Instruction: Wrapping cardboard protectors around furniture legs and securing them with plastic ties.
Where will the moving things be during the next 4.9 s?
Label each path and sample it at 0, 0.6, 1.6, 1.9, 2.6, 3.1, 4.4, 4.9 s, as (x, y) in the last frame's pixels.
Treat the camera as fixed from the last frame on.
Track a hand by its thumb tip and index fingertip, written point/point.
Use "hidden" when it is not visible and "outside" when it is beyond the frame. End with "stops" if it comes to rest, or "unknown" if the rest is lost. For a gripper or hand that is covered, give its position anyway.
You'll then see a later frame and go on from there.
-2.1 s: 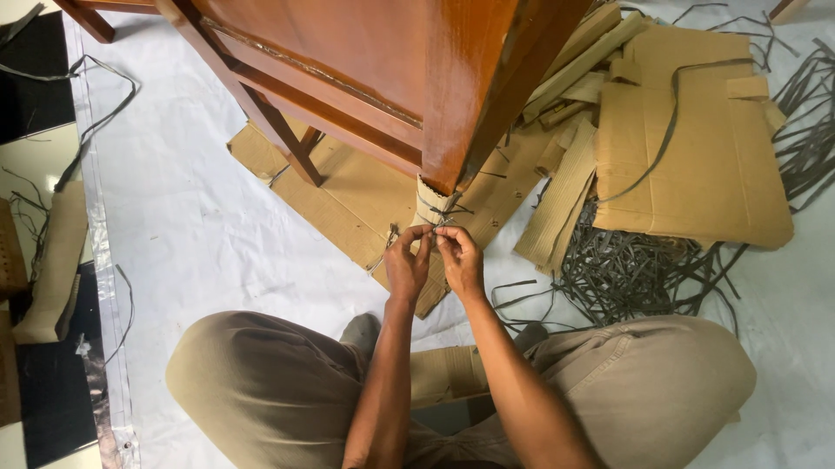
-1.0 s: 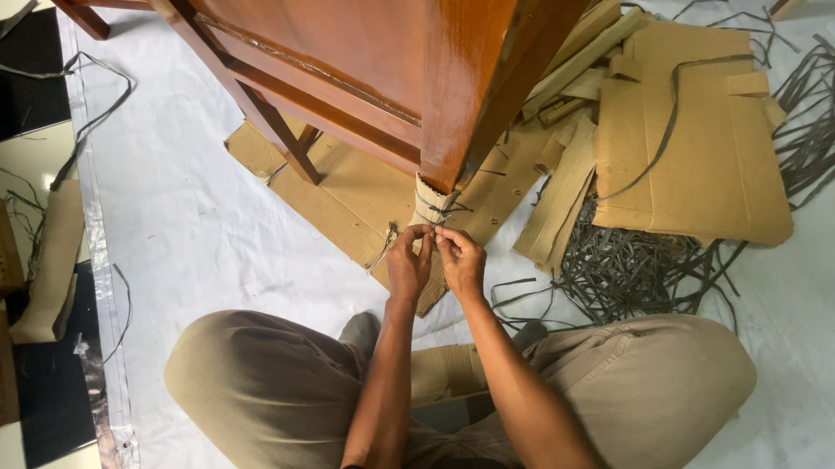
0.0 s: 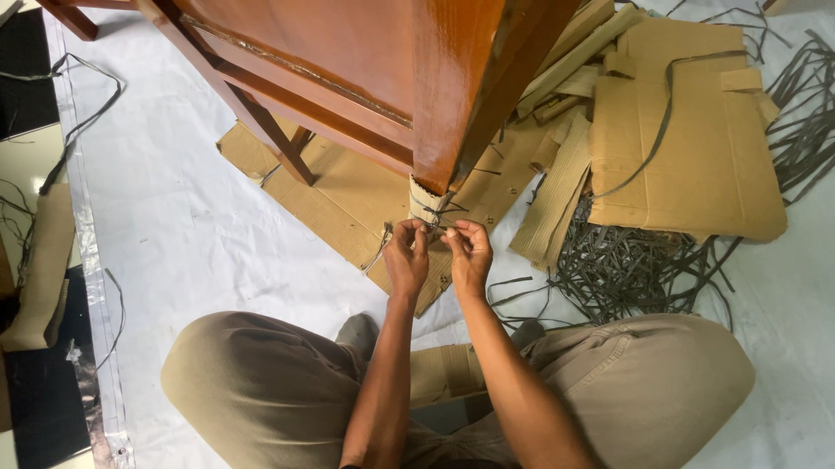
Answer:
black plastic tie: (493, 287) (493, 287) (510, 277) (515, 276) (474, 265) (439, 243) (425, 223) (427, 243)
left hand: (421, 230)/(423, 226) (430, 238)/(428, 237) (482, 292)/(484, 288) (478, 291)/(479, 287) (464, 260)/(462, 264) (405, 237)/(408, 245) (405, 225)/(404, 226) (419, 237)/(418, 239)
right hand: (450, 231)/(457, 224) (475, 236)/(479, 230) (507, 290)/(508, 285) (488, 301)/(490, 290) (464, 276)/(467, 273) (497, 245)/(492, 245) (454, 216)/(452, 215) (446, 238)/(446, 239)

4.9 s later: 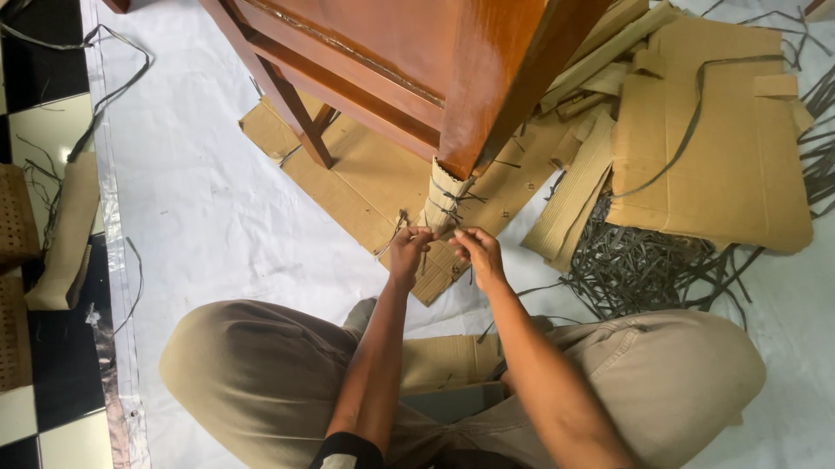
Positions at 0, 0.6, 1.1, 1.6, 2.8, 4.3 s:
left hand: (430, 229)/(428, 232) (443, 233)/(441, 233) (447, 229)/(444, 229) (438, 243)/(440, 231) (437, 227)/(438, 228) (418, 224)/(417, 230)
right hand: (457, 233)/(457, 233) (444, 240)/(444, 236) (442, 240)/(441, 232) (450, 240)/(445, 234) (447, 234)/(449, 232) (454, 233)/(456, 233)

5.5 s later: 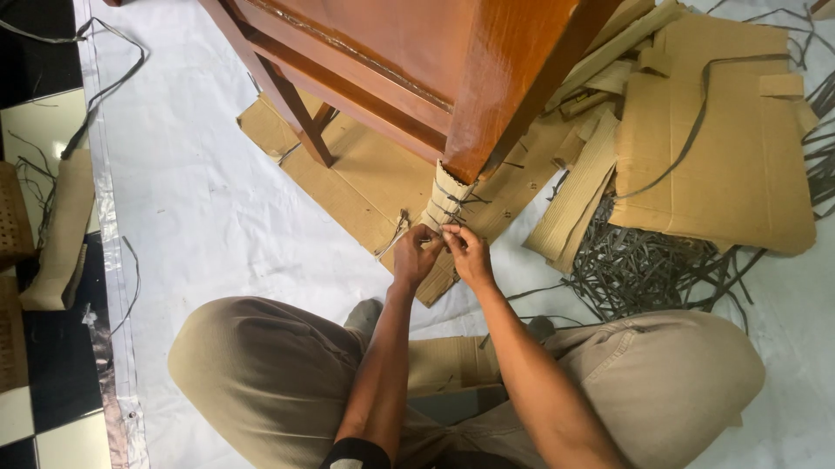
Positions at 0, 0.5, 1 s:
left hand: (439, 240)/(436, 241) (421, 230)/(419, 232) (433, 235)/(430, 237)
right hand: (444, 233)/(442, 226) (459, 230)/(456, 227) (466, 227)/(463, 223)

